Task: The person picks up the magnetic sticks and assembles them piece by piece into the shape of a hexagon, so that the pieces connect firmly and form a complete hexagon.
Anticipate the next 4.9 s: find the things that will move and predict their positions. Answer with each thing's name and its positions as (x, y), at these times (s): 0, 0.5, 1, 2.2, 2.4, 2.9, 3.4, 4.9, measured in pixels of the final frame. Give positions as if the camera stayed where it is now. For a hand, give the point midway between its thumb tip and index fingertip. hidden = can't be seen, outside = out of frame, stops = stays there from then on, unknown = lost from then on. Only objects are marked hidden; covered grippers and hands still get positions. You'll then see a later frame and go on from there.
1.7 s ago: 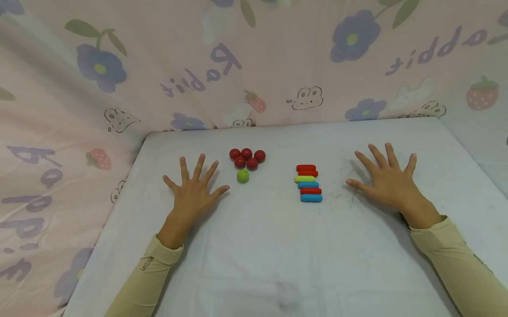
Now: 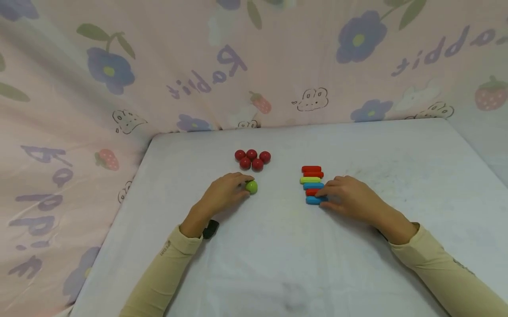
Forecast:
green magnetic ball: (252, 187) (254, 195) (256, 199) (256, 201) (257, 201) (256, 201) (256, 201) (248, 203)
blue magnetic stick: (315, 201) (316, 202) (309, 200) (278, 202) (275, 201) (272, 201) (273, 201) (264, 200)
left hand: (252, 188) (257, 197) (258, 201) (259, 202) (260, 202) (260, 203) (260, 203) (250, 205)
right hand: (323, 204) (322, 206) (314, 204) (282, 204) (280, 204) (277, 205) (278, 204) (263, 168)

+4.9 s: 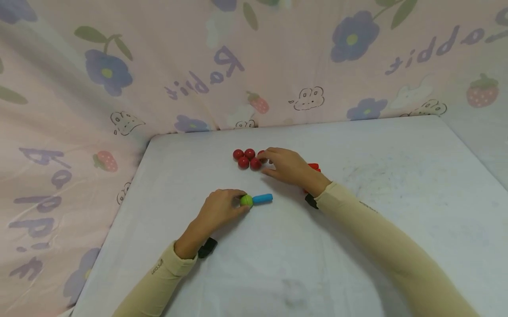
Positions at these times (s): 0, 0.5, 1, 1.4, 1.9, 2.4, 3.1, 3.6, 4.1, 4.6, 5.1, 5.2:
green magnetic ball: (247, 202) (247, 201) (247, 201) (246, 202) (247, 201) (248, 201) (252, 204) (253, 206) (254, 207) (255, 209) stops
red magnetic ball: (256, 164) (257, 166) (259, 169) (266, 173) (276, 182) (283, 189) (285, 198) (285, 198) (286, 196) stops
left hand: (249, 203) (249, 204) (249, 204) (249, 204) (249, 204) (250, 204) (255, 207) (257, 208) (257, 210) stops
right hand: (262, 167) (258, 168) (260, 171) (265, 176) (276, 184) (284, 193) (285, 200) (286, 201) (287, 200) (287, 199) (288, 198) (291, 196)

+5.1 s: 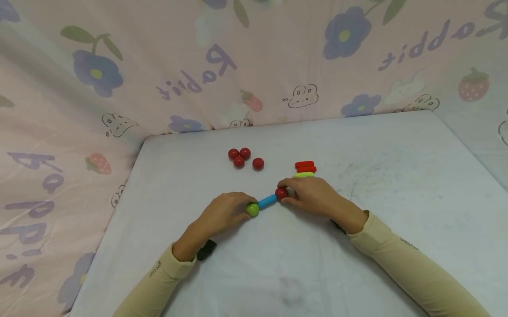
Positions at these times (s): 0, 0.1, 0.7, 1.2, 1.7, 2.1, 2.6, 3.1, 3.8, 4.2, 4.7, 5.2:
green magnetic ball: (252, 210) (252, 210) (250, 212) (251, 214) (251, 215) (252, 215) (252, 217) (251, 217) (246, 218) stops
blue magnetic stick: (268, 202) (266, 201) (260, 199) (259, 199) (257, 199) (257, 200) (257, 201) (256, 201) (251, 202) (251, 202) (252, 202) (247, 202)
red magnetic ball: (282, 194) (280, 192) (269, 186) (266, 186) (262, 185) (261, 185) (261, 186) (259, 186) (256, 188) (257, 188) (257, 188) (249, 188)
red magnetic stick: hidden hidden (313, 187) (312, 188) (310, 189) (310, 190) (310, 190) (309, 189) (301, 190) (293, 192) (289, 192) (280, 192)
left hand: (255, 212) (255, 213) (253, 215) (257, 215) (257, 215) (258, 216) (256, 217) (255, 217) (249, 220) stops
right hand: (284, 196) (287, 194) (316, 190) (317, 192) (315, 193) (315, 194) (315, 194) (316, 194) (305, 193) (297, 195) (292, 195) (284, 195)

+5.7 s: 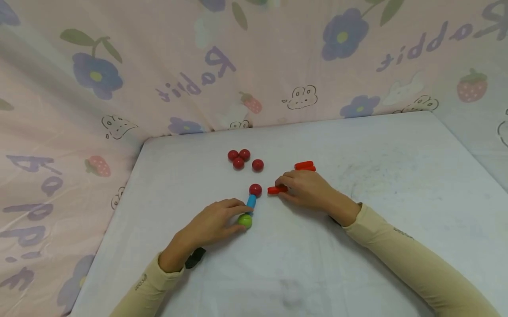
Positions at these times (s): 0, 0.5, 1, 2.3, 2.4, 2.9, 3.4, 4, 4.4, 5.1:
green magnetic ball: (245, 222) (247, 221) (248, 223) (250, 227) (251, 227) (254, 228) (255, 227) (260, 226) stops
red magnetic ball: (256, 190) (260, 191) (259, 192) (250, 194) (249, 193) (249, 194) (249, 195) stops
red magnetic stick: (277, 190) (273, 185) (275, 190) (265, 190) (264, 190) (263, 189) (263, 188) (256, 186) stops
left hand: (251, 223) (254, 225) (254, 225) (253, 195) (251, 195) (252, 196) (252, 196) (247, 197) stops
right hand: (281, 192) (277, 188) (279, 192) (270, 192) (270, 192) (270, 190) (269, 188) (263, 173) (260, 165) (259, 168)

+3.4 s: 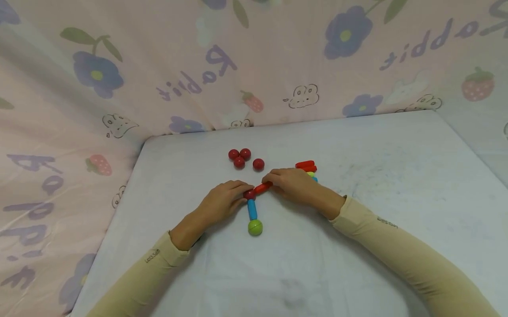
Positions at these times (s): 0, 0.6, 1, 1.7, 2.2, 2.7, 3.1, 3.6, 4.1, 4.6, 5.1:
green magnetic ball: (256, 227) (260, 225) (261, 226) (262, 226) (264, 224) stops
red magnetic stick: (264, 188) (257, 186) (258, 186) (257, 186) stops
red magnetic ball: (259, 165) (259, 165) (259, 165) (259, 165) (262, 167) (266, 174) (265, 174) stops
right hand: (270, 187) (264, 173) (261, 165) (260, 167) (264, 169) (267, 175) (266, 176) (286, 174) (311, 186) stops

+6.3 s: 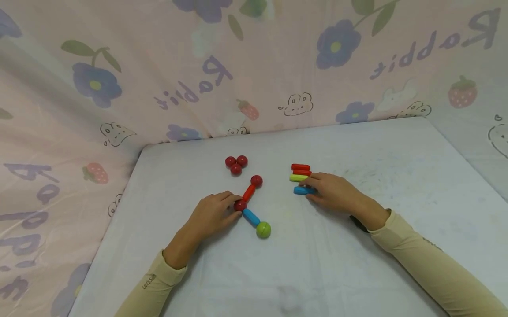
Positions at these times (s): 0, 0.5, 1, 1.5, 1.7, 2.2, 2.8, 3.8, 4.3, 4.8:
blue magnetic stick: (303, 190) (303, 191) (296, 191) (296, 190) (296, 189) (295, 187) (287, 185) (277, 184) (272, 182) (269, 182)
right hand: (308, 194) (307, 194) (300, 195) (300, 193) (299, 193) (298, 191) (291, 190) (279, 187) (274, 185) (271, 185)

